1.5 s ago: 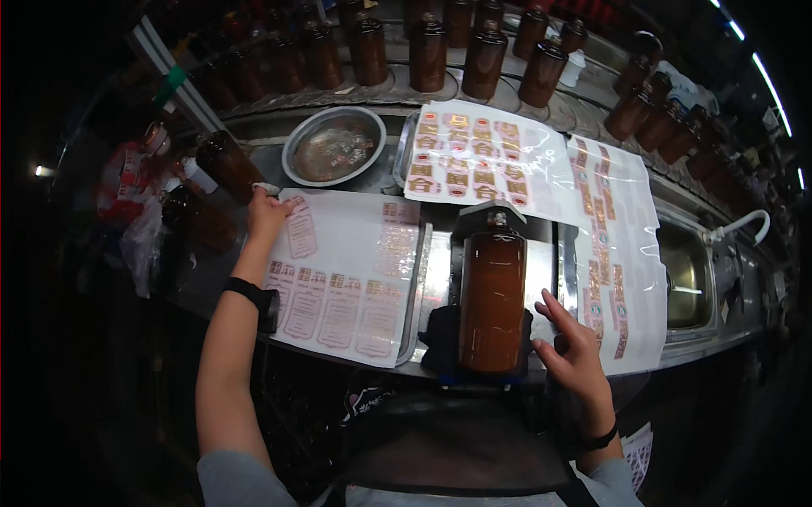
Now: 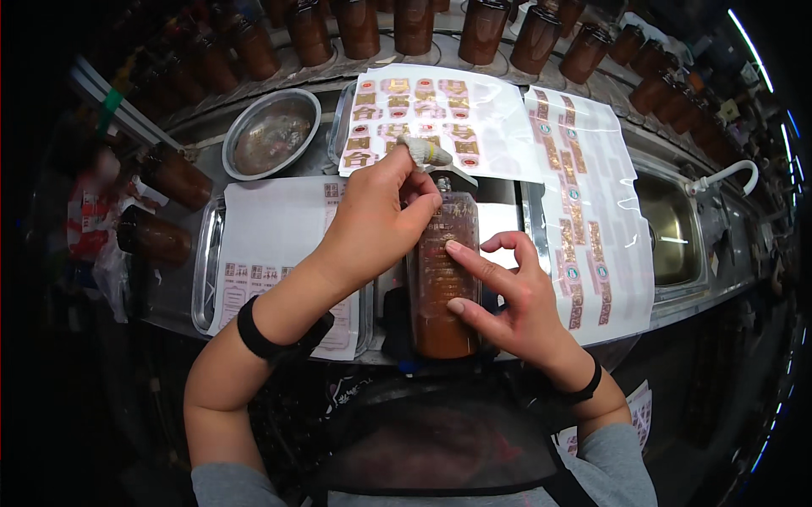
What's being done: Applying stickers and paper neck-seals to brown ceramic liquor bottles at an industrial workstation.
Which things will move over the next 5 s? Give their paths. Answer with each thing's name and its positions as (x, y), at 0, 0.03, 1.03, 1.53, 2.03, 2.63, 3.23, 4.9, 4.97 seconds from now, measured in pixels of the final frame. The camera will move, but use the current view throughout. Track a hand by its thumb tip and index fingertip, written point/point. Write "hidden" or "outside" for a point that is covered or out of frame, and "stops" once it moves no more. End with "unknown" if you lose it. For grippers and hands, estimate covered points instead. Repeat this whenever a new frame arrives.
pink decal with small text: (444, 253) (444, 253) (271, 230) stops
gold character decal with red emblem: (455, 100) (455, 100) (455, 100) (456, 97) (491, 101) (505, 137) (441, 256) (438, 238) (439, 238)
blue scraper card: hidden hidden (519, 334) (516, 180) (533, 138) (568, 197) (518, 260) hidden hidden
left hand: (432, 199)/(431, 181) (432, 197)/(431, 180) (241, 218)/(232, 205) (214, 225)/(207, 219) (345, 276)/(342, 256) (436, 290)/(403, 231) (446, 278)/(409, 221) unknown
right hand: (458, 306)/(456, 247) (458, 305)/(456, 245) (508, 282)/(519, 225) (492, 133)/(476, 123) (519, 108)/(528, 105) (526, 144)/(541, 140) (457, 225)/(466, 209) (462, 285)/(468, 206) (460, 290)/(461, 214)

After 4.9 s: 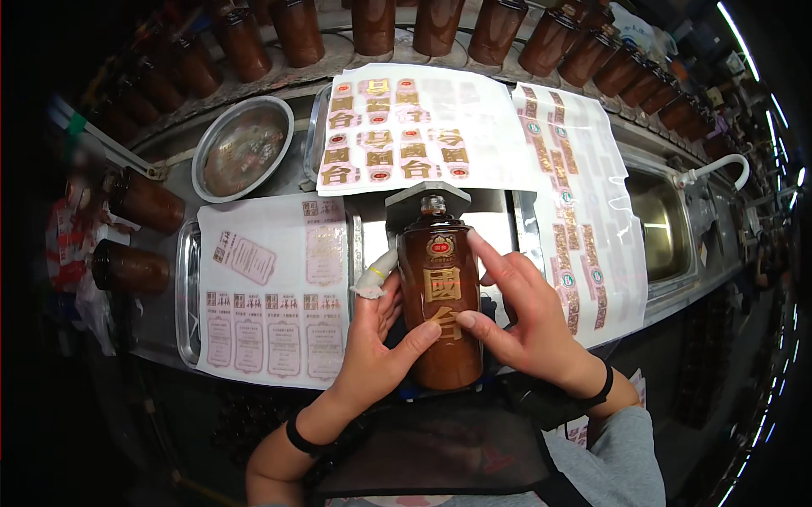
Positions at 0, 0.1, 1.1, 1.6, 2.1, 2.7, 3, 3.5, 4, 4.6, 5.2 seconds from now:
blue scraper card: hidden hidden hidden hidden (495, 359) (496, 362) (493, 362) (526, 308) (468, 288) (491, 289) (488, 291)
right hand: (464, 321)/(469, 239) (462, 325)/(462, 249) (457, 330)/(455, 259) (459, 329)/(459, 256) (468, 306)/(482, 248) (465, 309)/(483, 245) (458, 319)/(482, 247) (507, 253)/(500, 234) (461, 284)/(463, 256) (462, 235)/(477, 228) (454, 237)/(471, 229)

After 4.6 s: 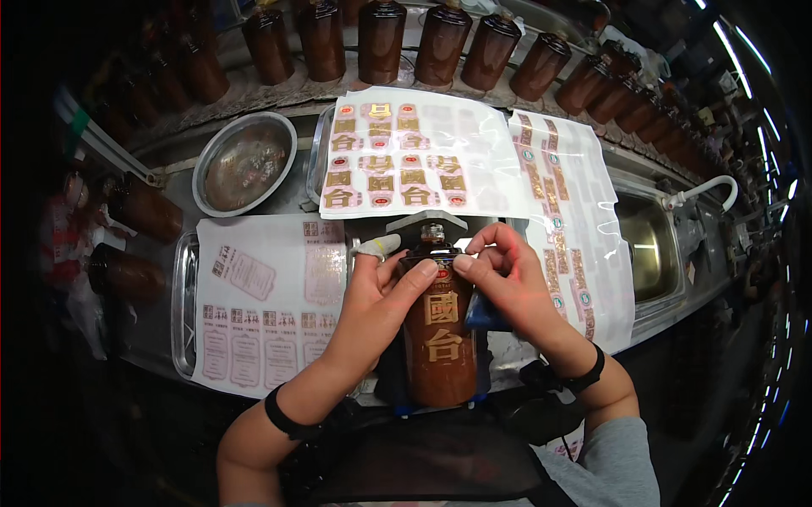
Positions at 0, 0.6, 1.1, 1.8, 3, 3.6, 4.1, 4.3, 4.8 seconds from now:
blue scraper card: (485, 312) (482, 314) (486, 315) (487, 331) (474, 375) (509, 311) (484, 349) (482, 329) (501, 292)
left hand: (428, 267)/(406, 235) (426, 258)/(406, 237) (433, 258)/(414, 235) (415, 276)/(399, 252) (434, 334)/(395, 274) (448, 321)/(399, 261) (449, 282)/(412, 246) (451, 281)/(414, 244) (450, 261)/(419, 247)
right hand: (458, 260)/(472, 253) (451, 263)/(467, 255) (456, 262)/(464, 253) (478, 326)/(483, 301) (469, 379)/(479, 367) (496, 310)/(512, 302) (470, 351)/(488, 339) (468, 332)/(484, 318) (495, 282)/(515, 271)

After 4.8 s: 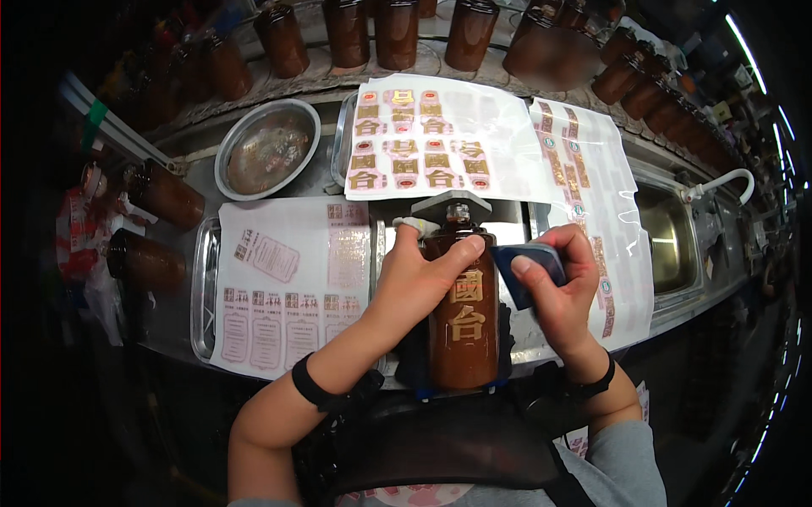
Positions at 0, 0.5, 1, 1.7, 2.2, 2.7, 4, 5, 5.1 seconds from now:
gold character decal with red emblem: (467, 288) (469, 285) (466, 283) (463, 287) (463, 287) (463, 287) (460, 270) stops
gold band decal with green seal: (574, 148) (574, 148) (574, 148) (576, 154) (620, 169) (591, 254) (471, 351) stops
blue scraper card: (525, 270) (438, 394) (517, 323) (583, 216) (630, 215) hidden hidden hidden hidden
left hand: (475, 240)/(443, 229) (422, 300)/(416, 266) (443, 324)/(410, 270) (391, 316)/(370, 278) (384, 310)/(368, 276) (396, 332)/(405, 308) (445, 350)/(416, 277) (451, 368)/(414, 281) (451, 365)/(415, 282)
right hand: (519, 260)/(539, 249) (462, 403)/(457, 397) (513, 316)/(524, 306) (583, 190)/(596, 194) (632, 192)/(638, 199) (656, 220)/(648, 214) (497, 337)/(505, 300) (491, 339)/(499, 296) (490, 341)/(500, 296)

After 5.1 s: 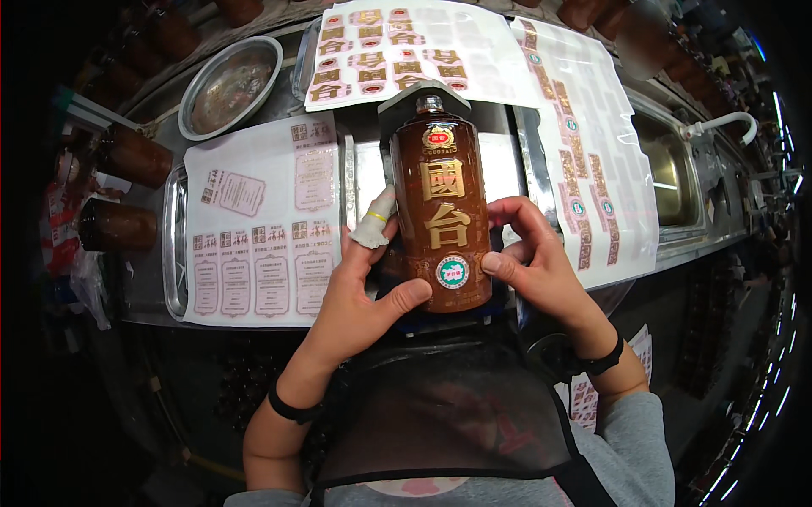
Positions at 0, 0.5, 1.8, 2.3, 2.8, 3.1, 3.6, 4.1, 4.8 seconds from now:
blue scraper card: hidden hidden hidden hidden (552, 238) (491, 284) (465, 321) (437, 344) (527, 294)
right hand: (479, 260)/(488, 209) (480, 256)/(485, 211) (478, 270)/(481, 212) (479, 270)/(483, 211) (551, 200)/(540, 194) (487, 280)/(494, 252) (483, 343)/(471, 331) (453, 357)/(448, 353) (516, 283)/(536, 272)

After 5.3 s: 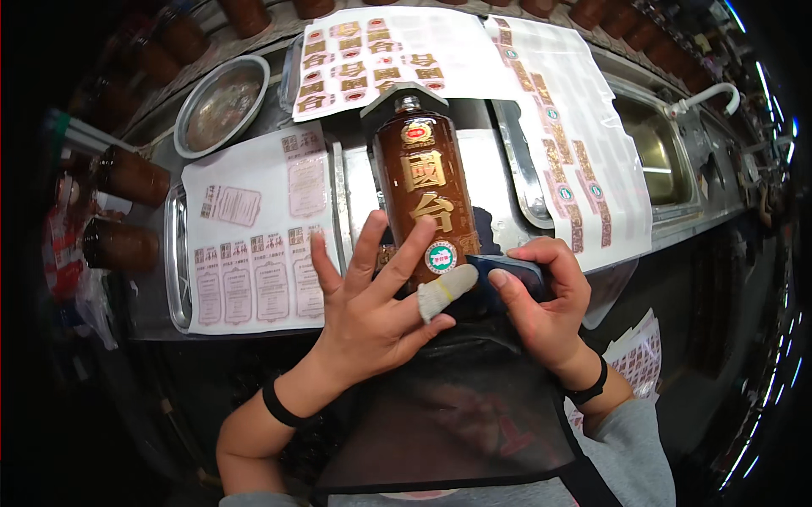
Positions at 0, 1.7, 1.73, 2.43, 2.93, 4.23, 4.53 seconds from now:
blue scraper card: (507, 275) (503, 320) (497, 320) (494, 341) (536, 358) (472, 291) (514, 274)
left hand: (444, 313)/(445, 279) (411, 330)/(390, 279) (415, 333)/(395, 283) (448, 281)/(376, 188) (453, 299)/(398, 216) (408, 265)/(390, 211) (431, 265)/(391, 208)
right hand: (494, 274)/(514, 256) (485, 258)/(494, 269) (478, 262)/(489, 270) (488, 295)/(484, 236) (491, 330)/(481, 338) (477, 291)/(468, 272) (503, 278)/(511, 260)

